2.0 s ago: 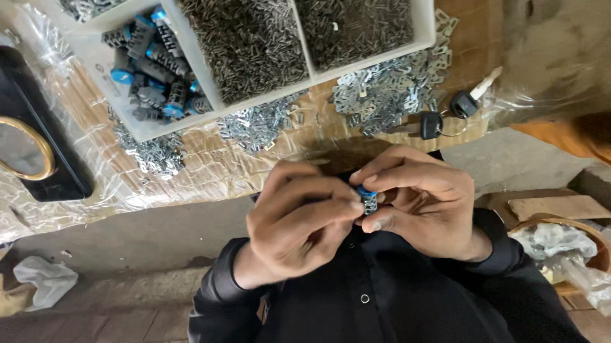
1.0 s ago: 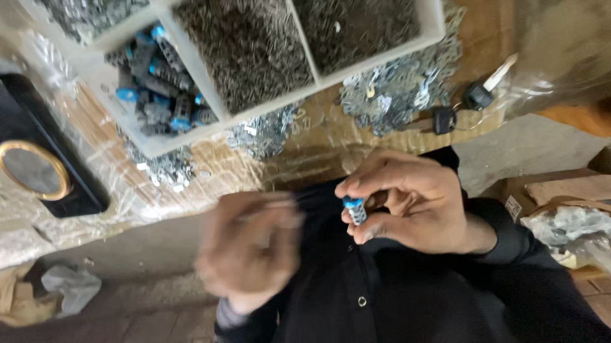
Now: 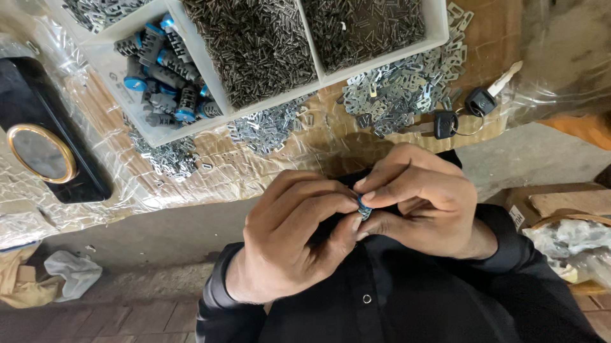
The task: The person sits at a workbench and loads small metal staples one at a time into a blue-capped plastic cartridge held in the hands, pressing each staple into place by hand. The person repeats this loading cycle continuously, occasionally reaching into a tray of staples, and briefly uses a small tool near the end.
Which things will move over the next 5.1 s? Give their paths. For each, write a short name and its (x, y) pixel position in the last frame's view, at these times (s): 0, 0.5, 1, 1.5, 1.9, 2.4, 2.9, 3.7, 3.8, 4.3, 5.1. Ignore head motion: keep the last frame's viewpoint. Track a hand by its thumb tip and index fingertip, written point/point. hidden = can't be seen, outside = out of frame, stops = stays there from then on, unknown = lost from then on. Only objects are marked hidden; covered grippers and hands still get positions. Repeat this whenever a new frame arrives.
blue-capped slotted lock cylinder: (364, 208) (359, 199) (357, 204) (349, 222) (355, 223) (351, 209) (349, 232) (347, 234) (348, 234) (380, 215) (366, 204)
left hand: (360, 214)/(346, 200) (357, 201)/(346, 193) (359, 205)/(342, 202) (343, 220)/(329, 221) (354, 226)/(335, 216) (351, 210)/(335, 206) (350, 235)/(330, 231) (343, 230)/(331, 229) (342, 232)/(332, 232) (344, 198)/(323, 176) (348, 215)/(346, 217)
right hand: (364, 227)/(368, 197) (353, 206)/(371, 193) (354, 216)/(367, 197) (356, 246)/(346, 209) (362, 241)/(353, 209) (351, 222)/(360, 206) (362, 257)/(349, 220) (357, 254)/(345, 219) (358, 256)/(346, 221) (384, 235)/(378, 196) (374, 218)/(365, 184)

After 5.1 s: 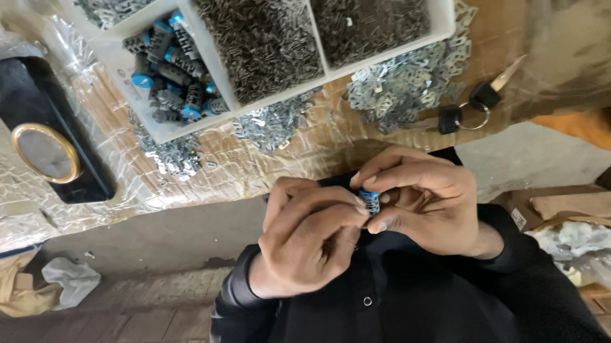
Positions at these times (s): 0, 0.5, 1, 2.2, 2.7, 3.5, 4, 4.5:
blue-capped slotted lock cylinder: (370, 201) (370, 226) (361, 225) (362, 199) (371, 208) (362, 192) (351, 195) (308, 219)
left hand: (352, 212)/(351, 213) (361, 227)/(354, 218) (359, 242)/(357, 230) (354, 206)/(344, 204) (328, 178)/(317, 152) (281, 177)/(270, 176) (346, 203)/(328, 200) (303, 230)/(285, 225)
right hand: (378, 216)/(369, 182) (381, 239)/(364, 210) (374, 238)/(352, 209) (367, 217)/(365, 185) (373, 223)/(365, 186) (362, 213)/(364, 169) (357, 208)/(356, 176) (319, 236)/(304, 202)

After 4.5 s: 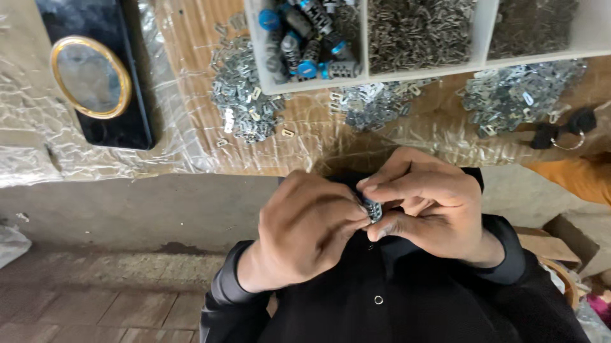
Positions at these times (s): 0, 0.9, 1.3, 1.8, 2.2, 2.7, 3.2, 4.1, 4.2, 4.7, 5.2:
blue-capped slotted lock cylinder: (372, 209) (407, 198) (469, 236) (451, 181) (400, 200) hidden hidden hidden hidden hidden hidden
blue-capped slotted lock cylinder: hidden hidden hidden hidden hidden hidden outside (490, 0) (491, 4) outside (490, 1)
two black-headed keys on a ring: (565, 131) (565, 131) (565, 131) (411, 172) (337, 188) hidden hidden hidden hidden hidden hidden
left hand: (364, 219)/(356, 210) (386, 214)/(400, 212) (469, 243)/(480, 190) (406, 197)/(388, 176) (343, 215)/(326, 207) (312, 33)/outside (406, 43)/(406, 4) (459, 19)/outside (450, 29)/outside outside (461, 7)/outside
right hand: (374, 228)/(370, 191) (410, 215)/(415, 182) (477, 265)/(472, 229) (466, 188)/(466, 169) (415, 199)/(407, 184) (460, 215)/(491, 127) outside (481, 26)/outside (483, 29)/outside (482, 9)/outside (483, 29)/outside

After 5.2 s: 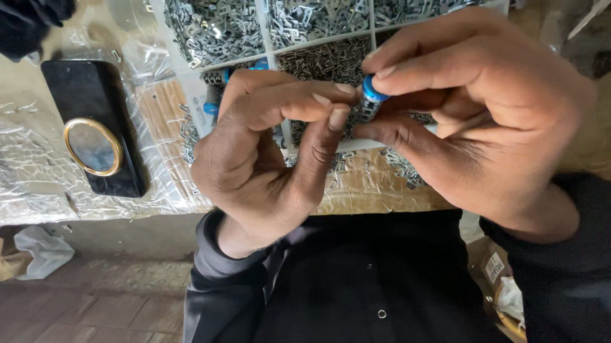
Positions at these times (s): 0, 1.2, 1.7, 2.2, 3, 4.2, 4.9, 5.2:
blue-capped slotted lock cylinder: (371, 99) (371, 103) (380, 74) (368, 100) (371, 112) (365, 110) (374, 82) (377, 70)
left hand: (342, 110)/(327, 103) (348, 102)/(325, 103) (348, 101)/(330, 93) (343, 121)/(312, 116) (353, 129)/(307, 123) (342, 122)/(303, 113) (332, 84)/(307, 81) (336, 81)/(326, 76)
right hand: (375, 117)/(394, 71) (367, 118)/(388, 82) (386, 92)/(409, 40) (380, 108)/(391, 79) (359, 133)/(379, 98) (363, 131)/(376, 88) (363, 116)/(382, 64) (391, 102)/(410, 47)

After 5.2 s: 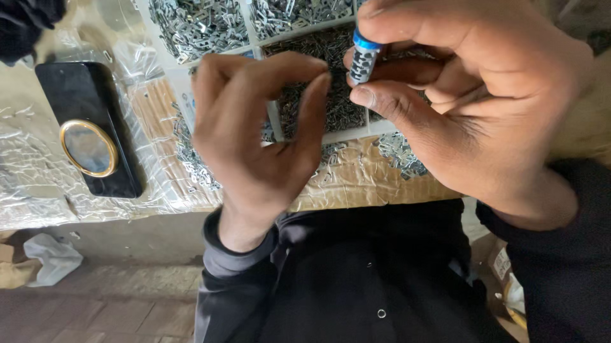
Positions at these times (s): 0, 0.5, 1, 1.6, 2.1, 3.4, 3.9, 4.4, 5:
blue-capped slotted lock cylinder: (363, 57) (351, 98) (579, 235) (445, 240) outside (375, 239) (368, 236) (389, 246) (358, 232)
two black-headed keys on a ring: hidden hidden hidden hidden (519, 179) (475, 175) stops
left hand: (322, 70)/(310, 64) (330, 111)/(302, 99) (411, 142)/(408, 126) (507, 186)/(560, 179) (448, 210)/(476, 194) (305, 209)/(298, 210) (356, 251)/(361, 246) (339, 202)/(339, 184) (352, 254)/(353, 247)
right hand: (379, 90)/(394, 30) (349, 107)/(356, 77) (517, 241)/(581, 204) (440, 254)/(459, 235) (576, 216)/outside (372, 260)/(378, 225) (372, 255)/(369, 224) (390, 262)/(391, 226) (369, 255)/(364, 227)

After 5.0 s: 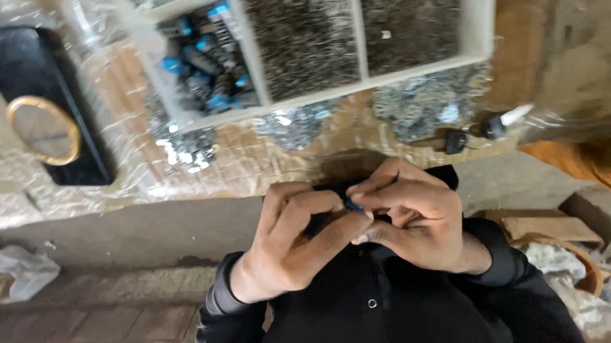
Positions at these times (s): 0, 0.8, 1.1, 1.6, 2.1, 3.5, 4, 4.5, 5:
blue-capped slotted lock cylinder: (355, 206) (347, 226) (367, 222) (381, 208) (386, 212) (377, 205) (398, 208) (396, 214) (371, 212)
left hand: (350, 230)/(351, 221) (280, 188)/(243, 158) (268, 202)/(264, 203) (370, 227)/(377, 217) (362, 157)/(336, 111) (371, 215)/(365, 213) (364, 174)/(353, 145) (322, 205)/(319, 206) (344, 236)/(344, 237)
right hand: (368, 230)/(360, 201) (354, 243)/(348, 211) (370, 240)/(367, 203) (386, 226)/(379, 193) (389, 232)/(388, 191) (379, 224)/(378, 189) (399, 225)/(399, 188) (395, 234)/(398, 197) (373, 232)/(375, 195)

